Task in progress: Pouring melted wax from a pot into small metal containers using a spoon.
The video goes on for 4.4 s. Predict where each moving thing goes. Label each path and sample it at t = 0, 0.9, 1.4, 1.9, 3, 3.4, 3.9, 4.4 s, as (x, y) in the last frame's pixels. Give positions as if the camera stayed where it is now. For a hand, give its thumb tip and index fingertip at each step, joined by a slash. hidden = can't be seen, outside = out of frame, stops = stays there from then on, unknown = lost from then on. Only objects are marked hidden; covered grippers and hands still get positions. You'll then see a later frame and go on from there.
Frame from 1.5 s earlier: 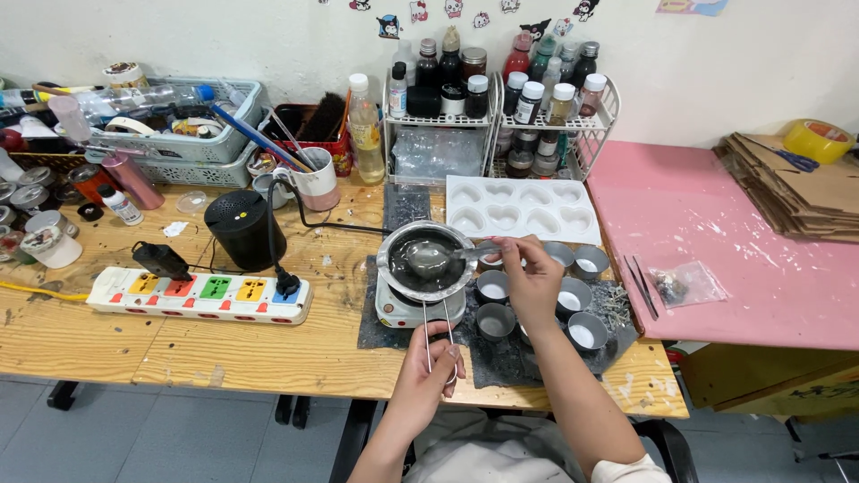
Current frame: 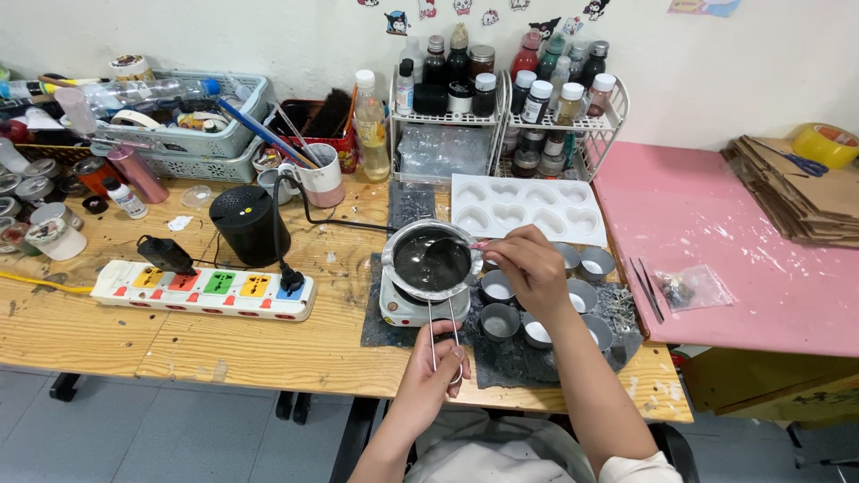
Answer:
metal spoon: (466, 246) (486, 241) (492, 248) (506, 257) (475, 239) (494, 247) (491, 241) (480, 270)
left hand: (459, 349)/(459, 329) (435, 325)/(460, 346) stops
right hand: (487, 254)/(485, 244) (521, 259)/(509, 246) (524, 265)/(516, 255) (545, 271)/(539, 268) (503, 248)/(493, 237) (528, 260)/(518, 250) (517, 252)/(511, 242) (505, 293)/(491, 276)

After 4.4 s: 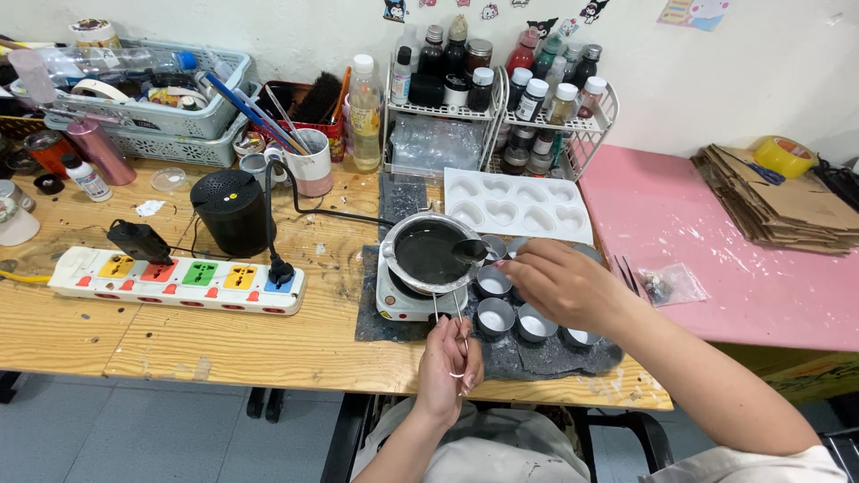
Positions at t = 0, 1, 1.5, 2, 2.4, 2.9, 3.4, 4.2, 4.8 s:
metal spoon: (491, 259) (478, 237) (475, 257) (472, 232) (476, 252) (475, 226) (485, 248) (471, 256) (468, 257)
left hand: (440, 316)/(466, 337) (453, 314)/(482, 332) (453, 313)/(485, 334) (455, 313)/(485, 330) (457, 313)/(488, 330) (450, 315)/(481, 330) (443, 314)/(477, 328) (422, 317)/(453, 334) (424, 318)/(455, 335)
right hand: (515, 283)/(504, 265) (491, 262)/(492, 247) (485, 288)/(486, 272) (490, 262)/(480, 240) (494, 235)/(479, 241) (505, 229)/(497, 224) (496, 240)/(486, 240) (492, 266)/(490, 257) (482, 277)/(482, 266)

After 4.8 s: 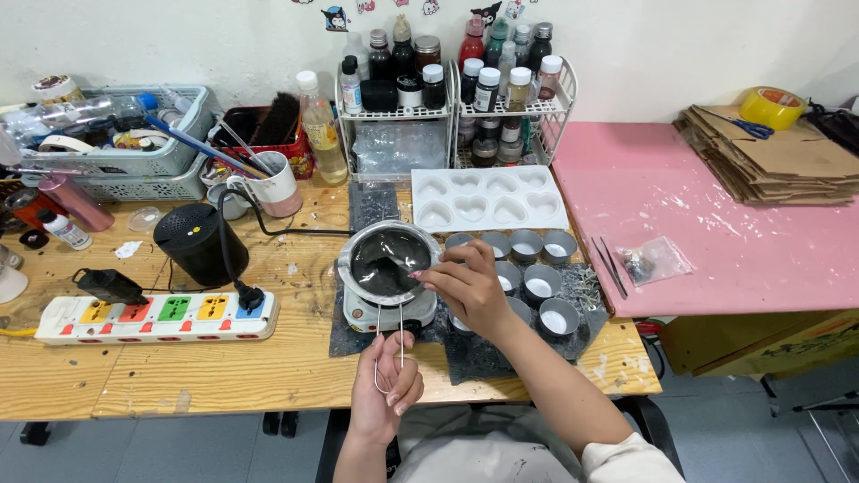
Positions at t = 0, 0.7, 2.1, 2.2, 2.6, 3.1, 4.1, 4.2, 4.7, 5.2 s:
metal melting pot with wire handle: (391, 266) (388, 265) (391, 267) (390, 267) (390, 266) (392, 266) (411, 261) (422, 259) (506, 235) (539, 225)
metal spoon: (408, 270) (420, 268) (420, 254) (423, 260) (436, 262) (426, 250) (448, 261) (460, 260) (557, 229) (590, 215)
left hand: (377, 335)/(410, 348) (376, 335)/(410, 349) (382, 338)/(413, 353) (383, 338)/(413, 352) (386, 338)/(417, 351) (391, 336)/(426, 343) (435, 322)/(449, 321) (445, 322)/(458, 323) (524, 302)/(536, 306) (557, 287)/(566, 293)
right hand: (425, 287)/(423, 276) (434, 281)/(428, 273) (447, 268)/(444, 260) (444, 269)/(440, 260) (454, 252)/(441, 251) (456, 257)/(452, 249) (471, 267)/(466, 257) (480, 266)/(476, 254) (574, 219)/(565, 217) (628, 194)/(617, 196)

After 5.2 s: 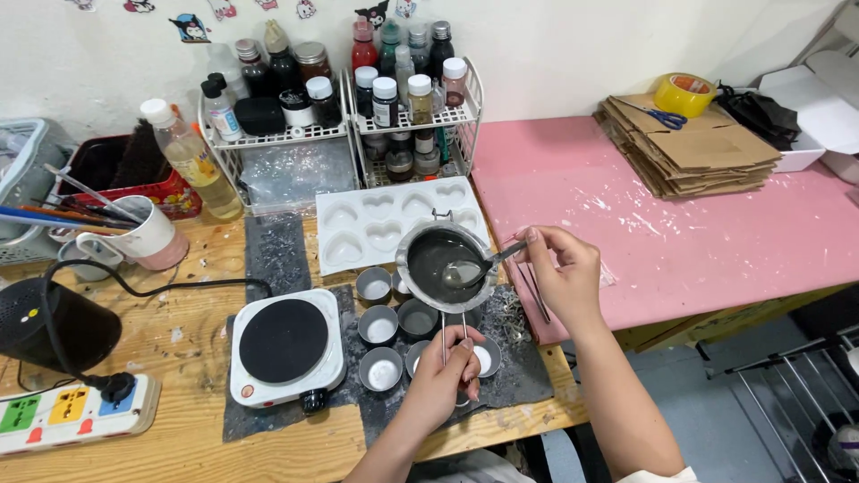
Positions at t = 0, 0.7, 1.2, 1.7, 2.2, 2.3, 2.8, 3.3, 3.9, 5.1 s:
metal melting pot with wire handle: (446, 270) (444, 267) (423, 265) (406, 263) (426, 268) (427, 270) (425, 270) (410, 266) stops
metal spoon: (495, 259) (500, 251) (532, 245) (531, 244) (489, 237) (483, 242) (482, 251) (540, 245) (538, 235) (487, 237)
left hand: (469, 340)/(481, 343) (470, 335)/(482, 337) (453, 330)/(465, 332) (442, 328)/(453, 328) (457, 338)/(468, 338) (458, 339)/(469, 339) (458, 339)/(469, 339) (445, 334)/(457, 331) stops
right hand: (531, 234)/(521, 235) (549, 220)/(537, 226) (585, 213)/(571, 219) (550, 230)/(546, 232) (518, 222)/(511, 224) (505, 224)/(500, 226) (526, 216)/(514, 222) (586, 216)/(574, 218) (578, 216)/(570, 219) (534, 199)/(522, 206)

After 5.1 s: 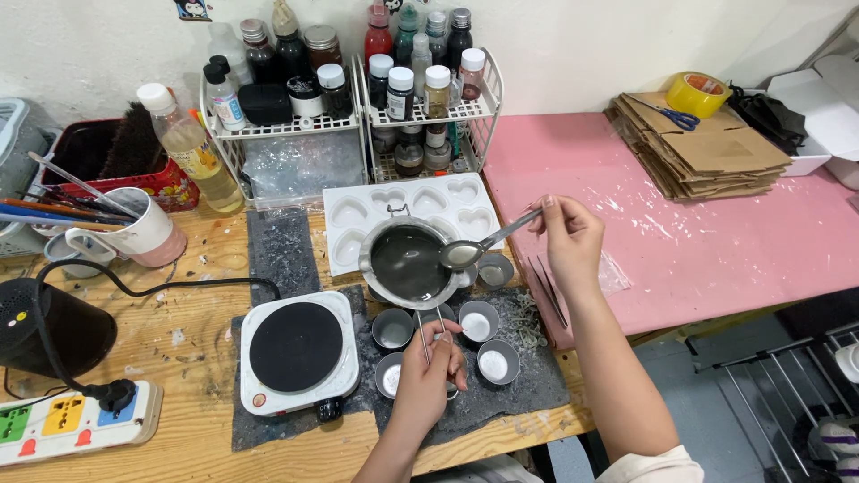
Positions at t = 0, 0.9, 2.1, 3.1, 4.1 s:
metal melting pot with wire handle: (409, 266) (388, 263) (328, 314) (283, 341) (283, 333)
metal spoon: (495, 237) (508, 243) (379, 280) (342, 303) (406, 278)
left hand: (448, 332)/(461, 333) (431, 330)/(444, 325) (378, 400)/(396, 392) (323, 418)/(347, 408) (316, 407)/(342, 396)
right hand: (547, 199)/(533, 206) (531, 226)/(527, 228) (420, 240)/(407, 245) (360, 271)/(349, 279) (460, 234)/(446, 242)

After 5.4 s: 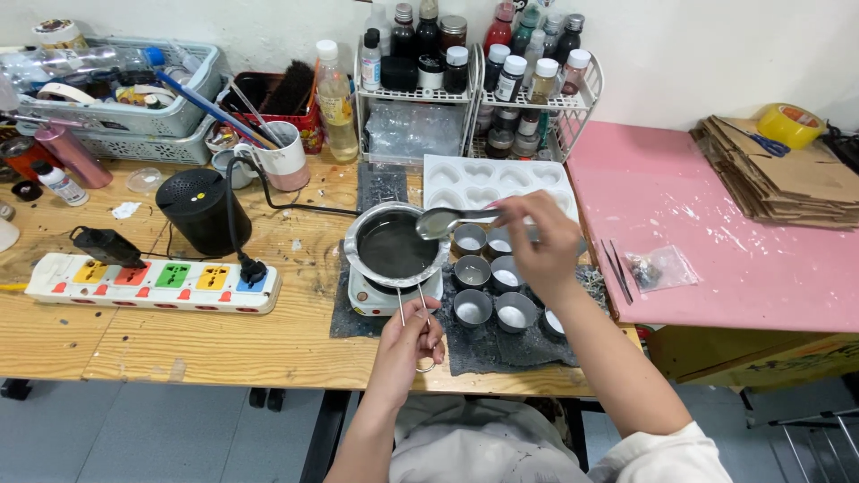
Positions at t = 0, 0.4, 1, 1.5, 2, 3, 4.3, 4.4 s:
metal spoon: (470, 216) (450, 229) (479, 220) (521, 236) (525, 247) (514, 201) (482, 214) (489, 210)
left hand: (422, 312)/(438, 307) (429, 314)/(444, 311) (428, 313)/(444, 311) (425, 312)/(442, 310) (425, 312)/(442, 310) (430, 313)/(445, 310) (442, 314)/(454, 308) (442, 314)/(454, 308)
right hand: (505, 205)/(498, 203) (473, 204)/(463, 208) (530, 184)/(516, 192) (576, 206)/(562, 212) (566, 222)/(553, 227) (553, 192)/(544, 191) (532, 173)/(517, 180) (540, 171)/(526, 180)

